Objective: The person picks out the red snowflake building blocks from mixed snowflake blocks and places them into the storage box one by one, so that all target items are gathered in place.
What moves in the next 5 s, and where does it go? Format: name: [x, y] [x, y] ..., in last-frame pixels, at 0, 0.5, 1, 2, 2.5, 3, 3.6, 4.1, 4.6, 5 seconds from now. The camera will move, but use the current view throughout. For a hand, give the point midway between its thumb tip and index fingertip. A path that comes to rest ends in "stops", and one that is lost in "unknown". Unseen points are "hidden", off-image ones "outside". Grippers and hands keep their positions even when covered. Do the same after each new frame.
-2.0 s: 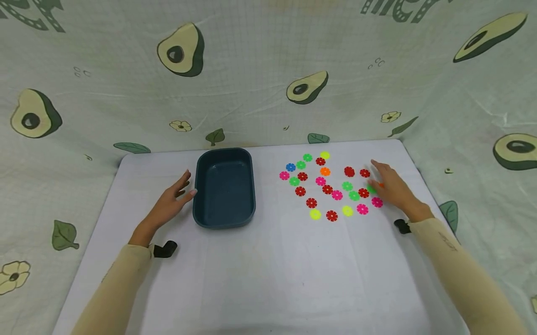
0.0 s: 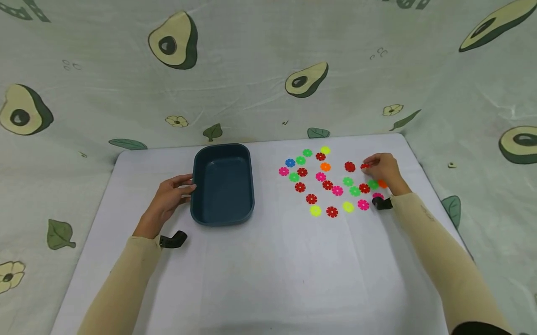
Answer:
red snowflake block: [366, 166] [367, 166] [368, 168] [343, 168] [321, 172] [296, 177] [269, 177] [244, 174] [224, 170] [214, 168]
right hand: [369, 167] [370, 167] [372, 169] [347, 166] [325, 171] [300, 175] [269, 176] [244, 173] [224, 169] [214, 168]

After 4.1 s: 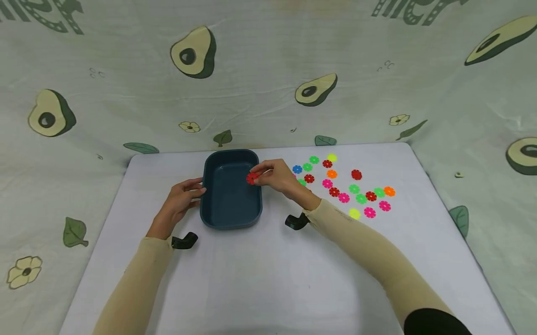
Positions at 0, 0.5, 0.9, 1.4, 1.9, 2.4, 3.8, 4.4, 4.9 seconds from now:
red snowflake block: [253, 178] [235, 174] [225, 172] [222, 172] [221, 171] [219, 171] [224, 173] stops
right hand: [253, 177] [235, 173] [225, 171] [222, 172] [221, 171] [219, 170] [244, 176] [283, 194] [313, 202]

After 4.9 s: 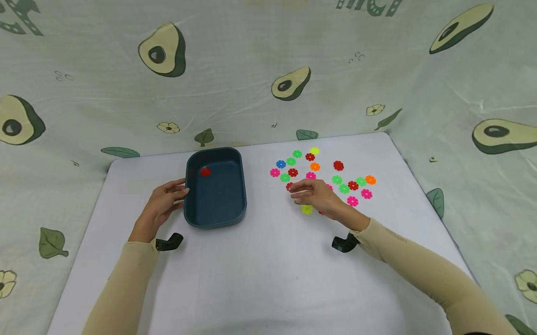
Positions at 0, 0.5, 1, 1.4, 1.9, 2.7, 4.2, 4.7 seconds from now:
right hand: [295, 196] [320, 199] [332, 205] [330, 209] [324, 209] [322, 211] stops

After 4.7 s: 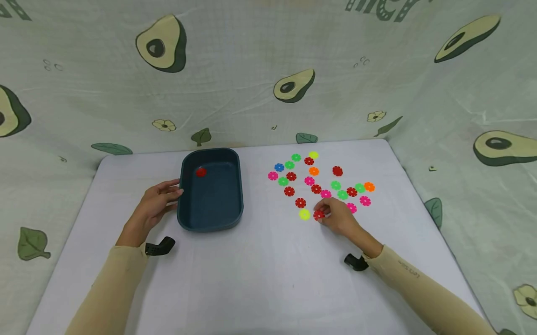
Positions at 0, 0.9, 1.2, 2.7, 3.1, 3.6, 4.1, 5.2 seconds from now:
red snowflake block: [319, 215] [316, 215] [307, 209] [234, 183] [216, 183] [206, 182] stops
right hand: [319, 218] [319, 217] [311, 209] [235, 182] [217, 180] [206, 180] stops

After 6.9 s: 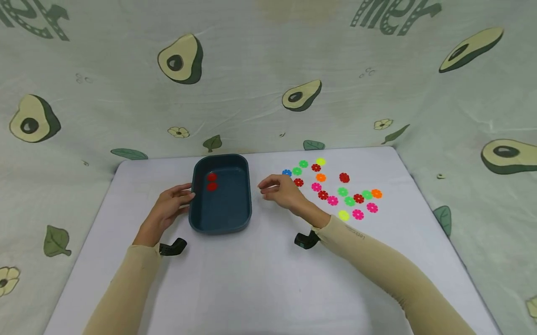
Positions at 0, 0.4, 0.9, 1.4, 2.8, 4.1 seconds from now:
red snowflake block: [307, 207] [307, 207] [307, 207] [307, 207] [305, 208] [268, 192]
right hand: [261, 192] [286, 202] [304, 205] [314, 206] [307, 207] [271, 191]

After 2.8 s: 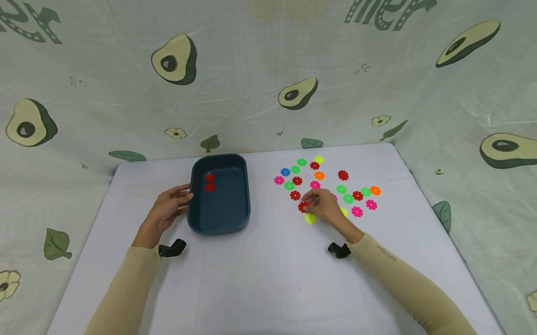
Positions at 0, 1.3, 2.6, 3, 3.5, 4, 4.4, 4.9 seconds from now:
red snowflake block: [304, 207] [266, 191] [210, 189] [208, 191] [210, 193] [209, 197] stops
right hand: [306, 205] [268, 190] [210, 188] [208, 191] [210, 194] [210, 196] [211, 193] [219, 185]

